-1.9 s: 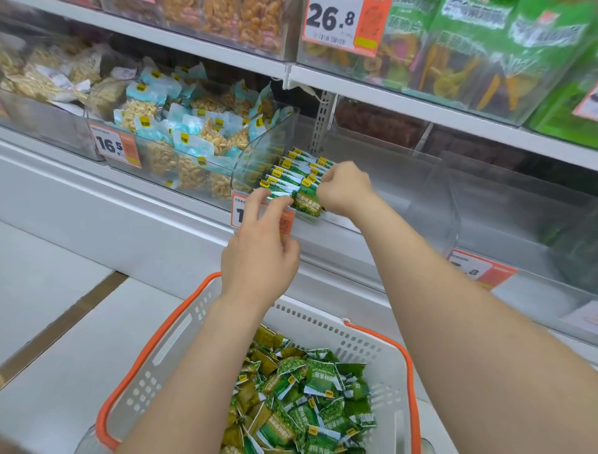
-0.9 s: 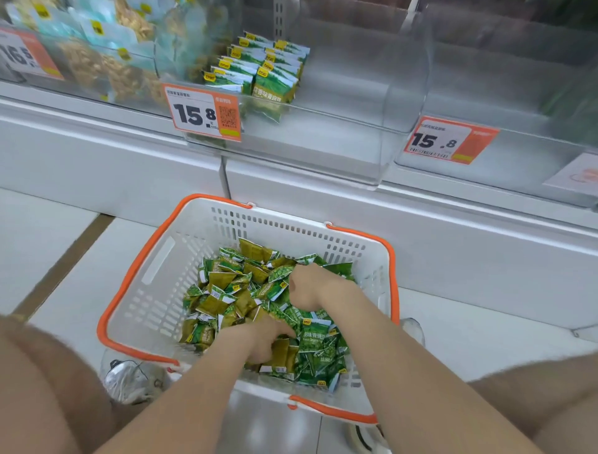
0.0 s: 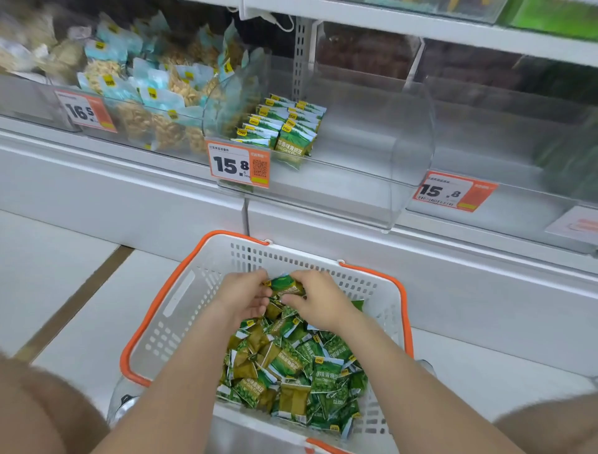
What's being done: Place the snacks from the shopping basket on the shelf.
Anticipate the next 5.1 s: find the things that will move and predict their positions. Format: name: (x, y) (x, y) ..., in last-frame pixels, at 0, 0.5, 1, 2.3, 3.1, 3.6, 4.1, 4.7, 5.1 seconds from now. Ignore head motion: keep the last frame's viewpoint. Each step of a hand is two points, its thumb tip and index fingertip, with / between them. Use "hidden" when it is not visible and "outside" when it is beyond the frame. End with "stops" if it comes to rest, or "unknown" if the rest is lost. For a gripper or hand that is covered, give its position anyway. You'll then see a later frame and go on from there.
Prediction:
green snack packet: (284, 286) (282, 233) (308, 124) (288, 148) (288, 148) (288, 148) (288, 148) (288, 148) hidden
green snack packet: hidden hidden hidden hidden hidden (280, 272) (279, 243) (312, 104) (286, 146)
left hand: (269, 276)/(272, 283) (261, 214)/(273, 218) (257, 166)/(265, 142) (247, 207)/(256, 201) (257, 296)/(271, 280) (277, 257)/(275, 257) (258, 224)/(266, 229) (253, 185)/(255, 137) (240, 181)/(255, 141)
right hand: (282, 297)/(284, 291) (281, 234)/(279, 239) (307, 129)/(318, 118) (290, 160)/(283, 165) (314, 281)/(310, 283) (292, 287)/(287, 264) (273, 250)/(276, 236) (307, 110)/(317, 100) (286, 148)/(301, 136)

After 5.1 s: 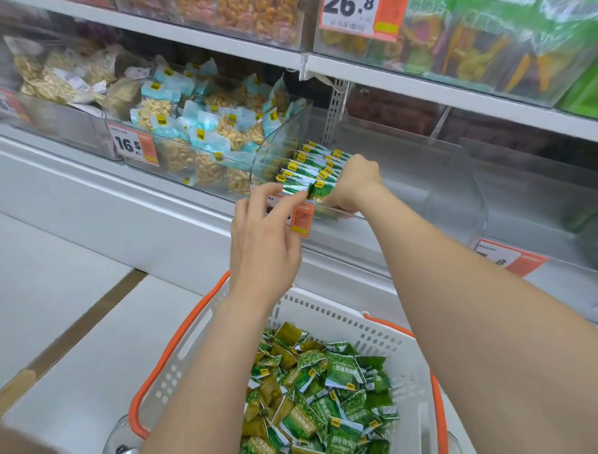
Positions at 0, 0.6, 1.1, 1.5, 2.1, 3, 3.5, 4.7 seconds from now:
green snack packet: (290, 334) (290, 334) (290, 334) (290, 334) (302, 333) (320, 256) (332, 185) (325, 207)
left hand: (283, 231)/(304, 194) (288, 237)/(303, 193) (276, 305)/(287, 303) (271, 361)/(282, 343) (287, 326)/(285, 334) (295, 233)/(302, 239) (307, 233)/(316, 196) (302, 297)/(308, 293)
right hand: (325, 198)/(342, 189) (344, 194)/(339, 206) (308, 301)/(304, 299) (322, 346)/(316, 351) (313, 358)/(314, 344) (313, 257)/(315, 246) (329, 186)/(343, 174) (327, 273)/(323, 275)

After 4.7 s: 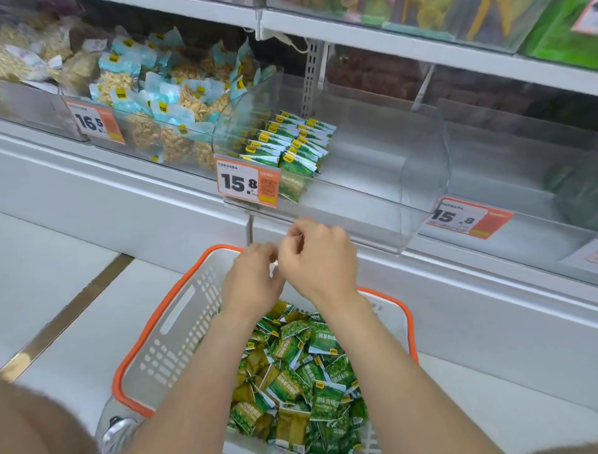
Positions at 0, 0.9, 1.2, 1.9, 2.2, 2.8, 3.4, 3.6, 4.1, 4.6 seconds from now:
green snack packet: hidden hidden (297, 319) (294, 268) (294, 243) (296, 159) (290, 184) (293, 191) stops
left hand: (278, 268)/(284, 264) (288, 341)/(294, 325) (297, 331)/(298, 315) (282, 249)/(285, 254) (281, 217)/(287, 220) (244, 195)/(259, 160) (244, 199)/(259, 160) (249, 197)/(259, 159) (268, 272)/(283, 266) (285, 333)/(303, 321)
right hand: (294, 240)/(292, 243) (337, 309)/(325, 313) (333, 306)/(334, 317) (293, 275)/(294, 264) (280, 243)/(294, 231) (297, 162)/(310, 156) (287, 177)/(307, 161) (324, 144)/(316, 154) (307, 279)/(301, 281) (335, 308)/(327, 312)

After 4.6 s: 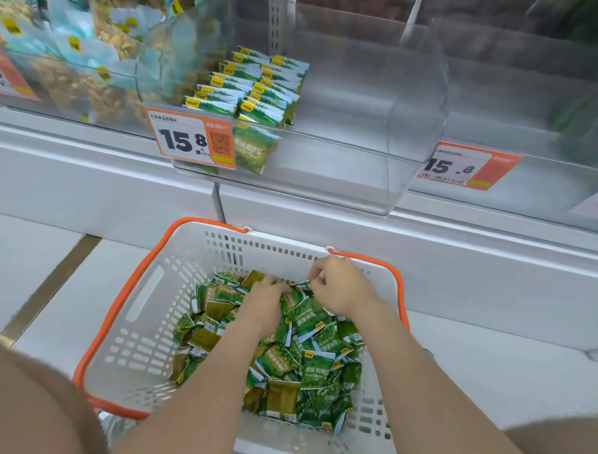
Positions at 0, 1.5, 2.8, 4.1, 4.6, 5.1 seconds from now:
green snack packet: (291, 300) (266, 204) (245, 123) (255, 125) stops
green snack packet: hidden hidden hidden hidden (285, 375) (291, 297)
left hand: (269, 305)/(288, 291) (220, 170)/(235, 191) (207, 135)/(209, 106) (269, 372)/(266, 357) (288, 370)/(271, 360) (291, 311)/(282, 295)
right hand: (319, 277)/(310, 282) (251, 208)/(254, 201) (231, 142)/(263, 119) (299, 328)/(306, 331) (310, 326)/(312, 328) (315, 285)/(325, 299)

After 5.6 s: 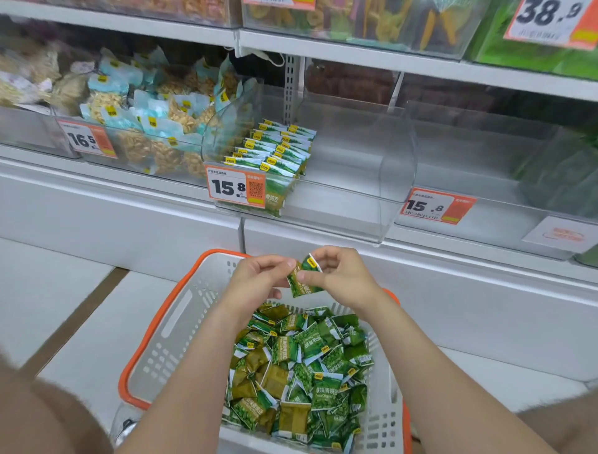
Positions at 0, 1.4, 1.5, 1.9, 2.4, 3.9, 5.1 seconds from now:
green snack packet: (305, 276) (274, 191) (277, 194) (274, 193) (272, 193) (275, 188) (275, 188)
green snack packet: (293, 419) hidden hidden hidden hidden (298, 435) (290, 261)
left hand: (292, 263)/(297, 264) (232, 184)/(246, 171) (234, 173)/(247, 170) (251, 170)/(247, 163) (258, 179)/(251, 163) (282, 438)/(295, 432) (282, 280)/(281, 267)
right hand: (297, 277)/(305, 265) (270, 184)/(285, 179) (268, 188)/(289, 180) (262, 192)/(289, 178) (274, 180)/(271, 182) (313, 377)/(308, 372) (292, 269)/(288, 255)

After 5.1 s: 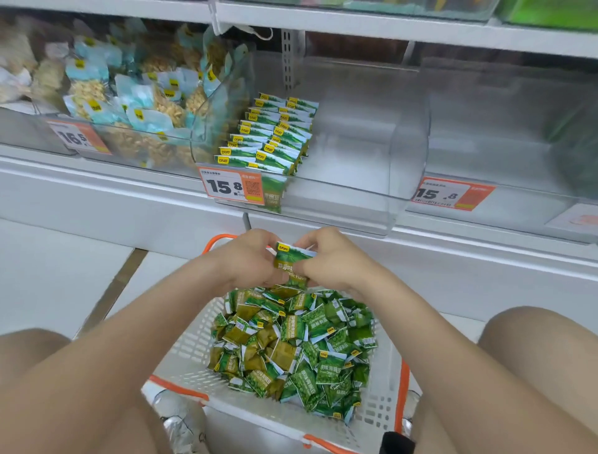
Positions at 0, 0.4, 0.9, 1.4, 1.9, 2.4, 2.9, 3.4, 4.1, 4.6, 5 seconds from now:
green snack packet: (292, 260) (302, 240) (305, 214) (327, 130) (329, 123) (327, 119) (330, 114) stops
green snack packet: hidden hidden (282, 290) (282, 290) (282, 290) (282, 290) (282, 290) (282, 290) (282, 290) (268, 272) (270, 237)
left hand: (286, 278)/(284, 263) (300, 255)/(292, 248) (308, 229)/(299, 220) (256, 148)/(270, 143) (312, 162)/(282, 183) (318, 191)/(300, 193) (320, 184)/(304, 168) (257, 262)/(254, 257) (239, 254)/(257, 251) (253, 252)/(250, 246) (298, 231)/(282, 218)
right hand: (294, 267)/(291, 252) (306, 245)/(296, 234) (306, 219)/(319, 194) (332, 131)/(336, 118) (335, 126)/(343, 110) (340, 124)/(349, 105) (332, 133)/(318, 127) (299, 251)/(301, 257) (294, 303)/(292, 302) (269, 261)/(265, 263) (275, 189)/(274, 196)

